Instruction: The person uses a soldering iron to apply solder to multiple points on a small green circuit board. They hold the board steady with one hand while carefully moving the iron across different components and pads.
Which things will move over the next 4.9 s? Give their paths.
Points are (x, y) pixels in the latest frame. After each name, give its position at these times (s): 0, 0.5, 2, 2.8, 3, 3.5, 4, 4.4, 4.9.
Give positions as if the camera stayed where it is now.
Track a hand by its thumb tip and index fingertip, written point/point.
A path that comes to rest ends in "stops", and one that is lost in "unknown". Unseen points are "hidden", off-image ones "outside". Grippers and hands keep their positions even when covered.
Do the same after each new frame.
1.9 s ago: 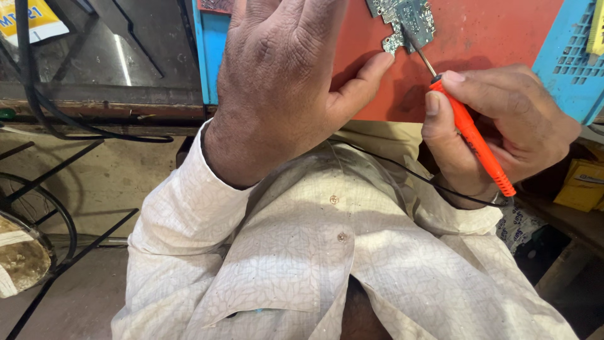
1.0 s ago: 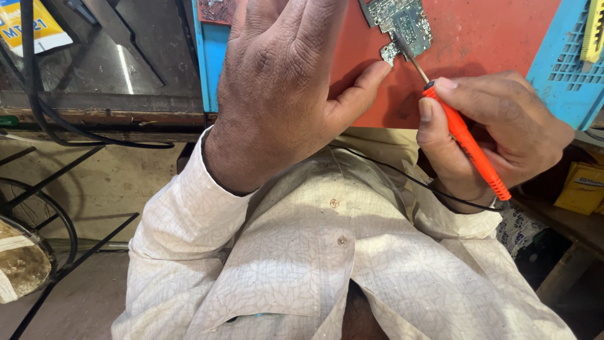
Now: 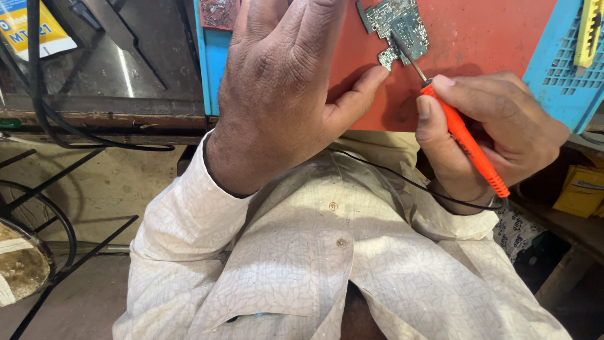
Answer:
orange-handled soldering iron: (452, 120) (467, 147) (470, 161) (471, 165) (473, 165) (457, 164) (464, 147) (461, 148) (470, 153)
small green circuit board: (398, 27) (419, 61) (438, 88) (443, 96) (442, 95) (426, 95) (429, 79) (427, 77) (447, 74)
left hand: (353, 80)/outside (373, 106)/(369, 14) (389, 127)/(397, 52) (388, 131)/(402, 59) (366, 125)/(401, 61) (349, 120)/(382, 58) (350, 111)/(386, 45) (348, 110)/(385, 36) (362, 110)/(407, 38)
right hand: (420, 106)/(441, 90) (433, 124)/(455, 111) (442, 141)/(464, 132) (450, 146)/(466, 136) (446, 137)/(465, 133) (430, 144)/(446, 133) (433, 128)/(450, 117) (428, 125)/(448, 116) (437, 129)/(461, 120)

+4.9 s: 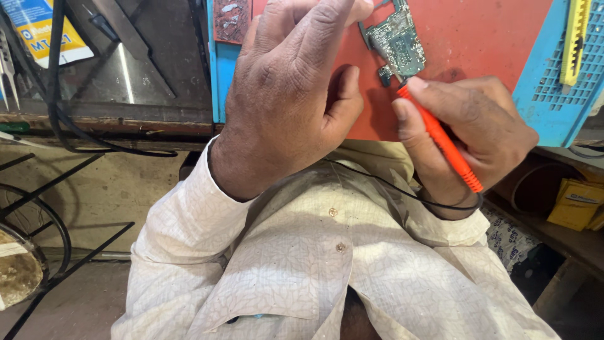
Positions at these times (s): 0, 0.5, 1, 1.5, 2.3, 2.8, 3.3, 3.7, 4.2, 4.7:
orange-handled soldering iron: (428, 120) (472, 118) (497, 125) (524, 114) (532, 116) (539, 120) (543, 120) (555, 123) (570, 116) outside
small green circuit board: (395, 42) (425, 38) (451, 37) (463, 36) (472, 36) (486, 35) (497, 32) (506, 34) (513, 31) (514, 53)
left hand: (330, 81)/(356, 8) (357, 82)/outside (382, 81)/outside (396, 80)/outside (408, 79)/outside (419, 77)/outside (435, 73)/outside (443, 74)/outside (451, 73)/outside (498, 108)/(551, 1)
right hand: (400, 100)/(418, 89) (433, 102)/(457, 84) (463, 103)/(491, 85) (483, 95)/(507, 82) (493, 98)/(519, 86) (506, 97)/(530, 85) (510, 101)/(538, 86) (518, 102)/(548, 90) (537, 89)/(568, 79) outside

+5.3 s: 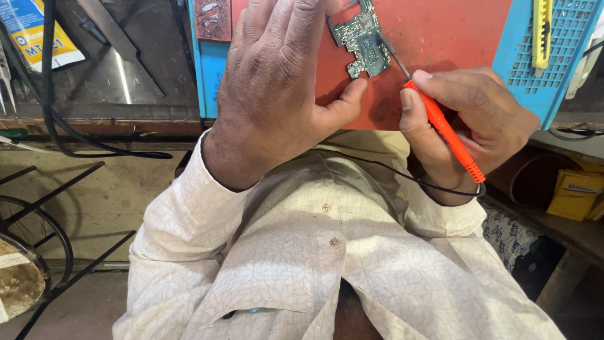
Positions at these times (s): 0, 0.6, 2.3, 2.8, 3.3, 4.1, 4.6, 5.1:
orange-handled soldering iron: (432, 111) (453, 97) (388, 117) (386, 121) (383, 149) outside (538, 170) (488, 154)
small green circuit board: (361, 40) (367, 27) (375, 59) (375, 59) (375, 59) (375, 59) (384, 52) (380, 46)
left hand: (338, 87)/outside (364, 68)/outside (401, 163)/(377, 152) (398, 166)/(377, 158) (384, 202)/(372, 193) (460, 272)/(483, 229) (391, 134)/outside (396, 118)/outside
right hand: (406, 91)/(422, 81) (425, 78)/(443, 63) unknown

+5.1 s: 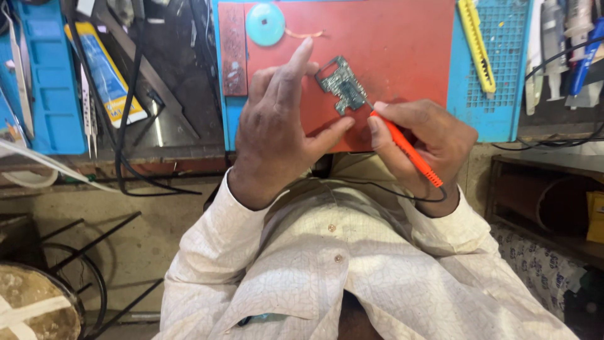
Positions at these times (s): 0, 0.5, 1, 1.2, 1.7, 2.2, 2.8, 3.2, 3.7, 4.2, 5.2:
orange-handled soldering iron: (394, 133) (403, 127) (391, 129) (390, 128) (388, 132) (388, 134) (379, 134) (379, 134) (386, 130) (388, 128) (389, 120)
right hand: (375, 120)/(383, 109) (383, 117)/(392, 103) (372, 117)/(380, 105) (373, 116)/(380, 107) (372, 115)/(380, 102) (370, 120)/(378, 107) (363, 123)/(370, 112) (362, 123)/(368, 112) (365, 122)/(372, 110) (369, 117)/(377, 105) (371, 109)/(378, 98)

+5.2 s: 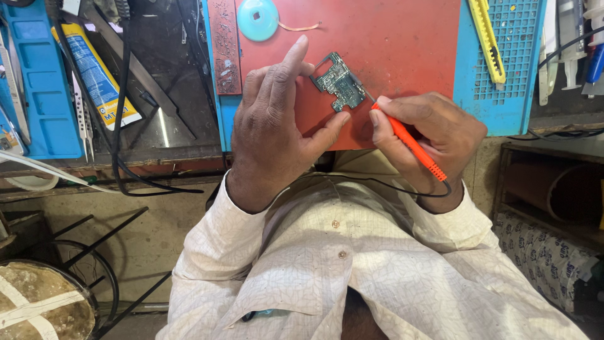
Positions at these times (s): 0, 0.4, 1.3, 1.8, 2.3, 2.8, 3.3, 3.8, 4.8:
left hand: (345, 116)/(298, 43) (346, 115)/(299, 43) (345, 115)/(298, 43) (345, 115)/(301, 43) (348, 116)/(304, 41) (348, 115)/(305, 43) (348, 114)/(307, 44) (349, 114)/(308, 44) (350, 115)/(313, 44)

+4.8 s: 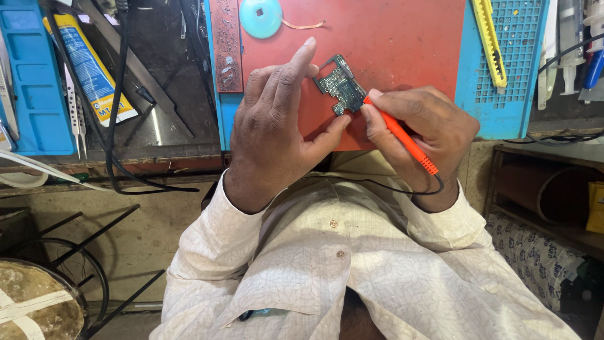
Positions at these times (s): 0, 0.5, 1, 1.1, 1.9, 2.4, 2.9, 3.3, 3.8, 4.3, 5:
orange-handled soldering iron: (389, 121) (388, 119) (386, 116) (388, 114) (384, 115) (421, 128) (417, 140) (415, 138) (418, 130) (416, 132) (420, 135)
small green circuit board: (341, 86) (340, 86) (340, 85) (340, 84) (338, 84) (336, 93) (331, 104) (328, 104) (327, 101) (327, 101) (333, 105)
right hand: (369, 107)/(378, 98) (367, 106)/(377, 97) (365, 104)/(375, 92) (365, 103)/(375, 90) (365, 104)/(373, 92) (394, 114)/(400, 101) (388, 129)/(393, 117) (386, 129)/(394, 118) (389, 123)/(395, 109) (390, 122)/(395, 107) (392, 128)/(397, 113)

